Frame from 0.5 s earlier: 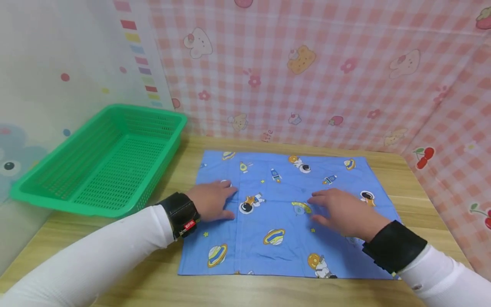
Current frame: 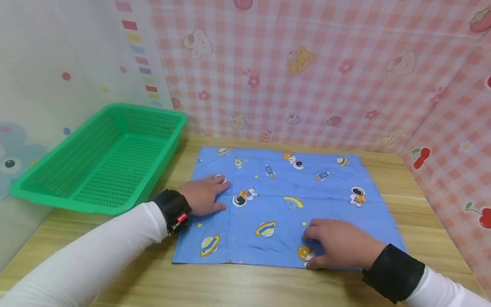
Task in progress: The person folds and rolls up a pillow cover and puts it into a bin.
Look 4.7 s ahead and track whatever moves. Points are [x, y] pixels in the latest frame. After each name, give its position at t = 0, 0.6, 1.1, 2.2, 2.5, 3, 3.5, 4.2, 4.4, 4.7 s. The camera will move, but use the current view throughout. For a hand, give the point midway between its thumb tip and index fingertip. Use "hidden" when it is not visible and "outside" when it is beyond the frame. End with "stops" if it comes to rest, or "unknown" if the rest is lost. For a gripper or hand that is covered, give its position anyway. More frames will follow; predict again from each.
blue space-print pillow cover: [284, 203] [286, 201] [285, 200] [285, 200] [285, 199] [285, 197] [284, 193] [285, 191] [285, 187] [286, 186]
left hand: [229, 193] [249, 249] [249, 243] [248, 236] [238, 236] [208, 231] [188, 219] [184, 197] [184, 193] [183, 192]
right hand: [302, 251] [299, 250] [284, 256] [274, 250] [296, 247] [333, 249] [366, 236] [393, 220] [400, 212] [408, 213]

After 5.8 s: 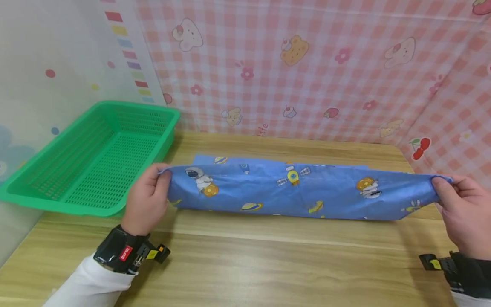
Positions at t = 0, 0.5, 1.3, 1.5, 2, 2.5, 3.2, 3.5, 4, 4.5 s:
blue space-print pillow cover: [295, 189] [292, 184] [290, 185] [290, 185] [288, 189] stops
left hand: [174, 169] [180, 155] [188, 152] [189, 152] [193, 159] [198, 164] [196, 167] [195, 169] stops
right hand: [425, 177] [411, 164] [385, 162] [382, 163] [370, 169] [373, 183] [372, 196] [374, 198] [377, 200] [381, 198]

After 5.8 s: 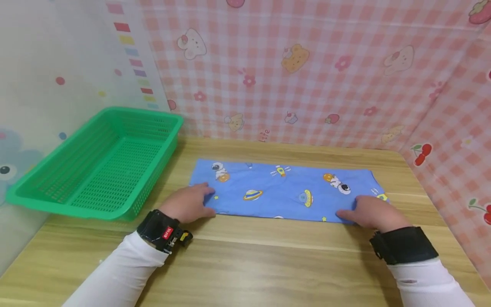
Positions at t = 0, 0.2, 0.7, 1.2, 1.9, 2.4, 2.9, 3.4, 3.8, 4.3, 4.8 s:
blue space-print pillow cover: [288, 192] [290, 190] [295, 188] [301, 187] stops
right hand: [342, 209] [342, 211] [347, 207] [353, 195] [355, 192] [264, 202] [214, 226] [209, 228] stops

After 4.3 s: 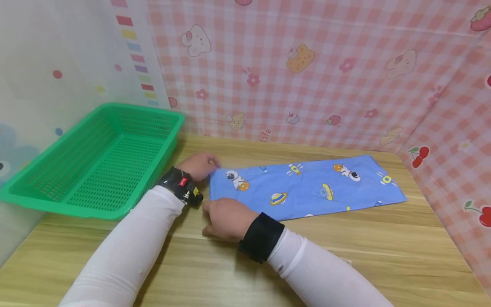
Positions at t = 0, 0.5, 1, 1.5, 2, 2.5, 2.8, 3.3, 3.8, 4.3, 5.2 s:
right hand: [207, 222] [209, 224] [218, 217] [221, 220] [224, 220] [223, 220] [220, 226] [225, 224] [228, 224] [230, 223] [238, 224]

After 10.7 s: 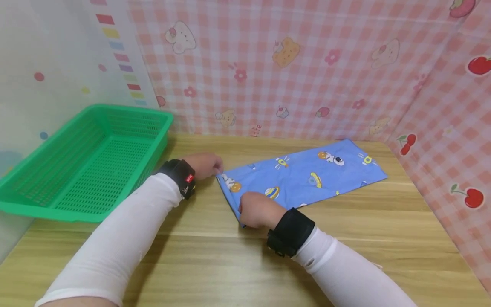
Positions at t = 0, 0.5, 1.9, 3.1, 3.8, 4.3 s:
left hand: [220, 173] [218, 176] [220, 175] [230, 170] stops
right hand: [243, 216] [243, 215] [242, 220] [247, 216] [252, 217] [251, 209]

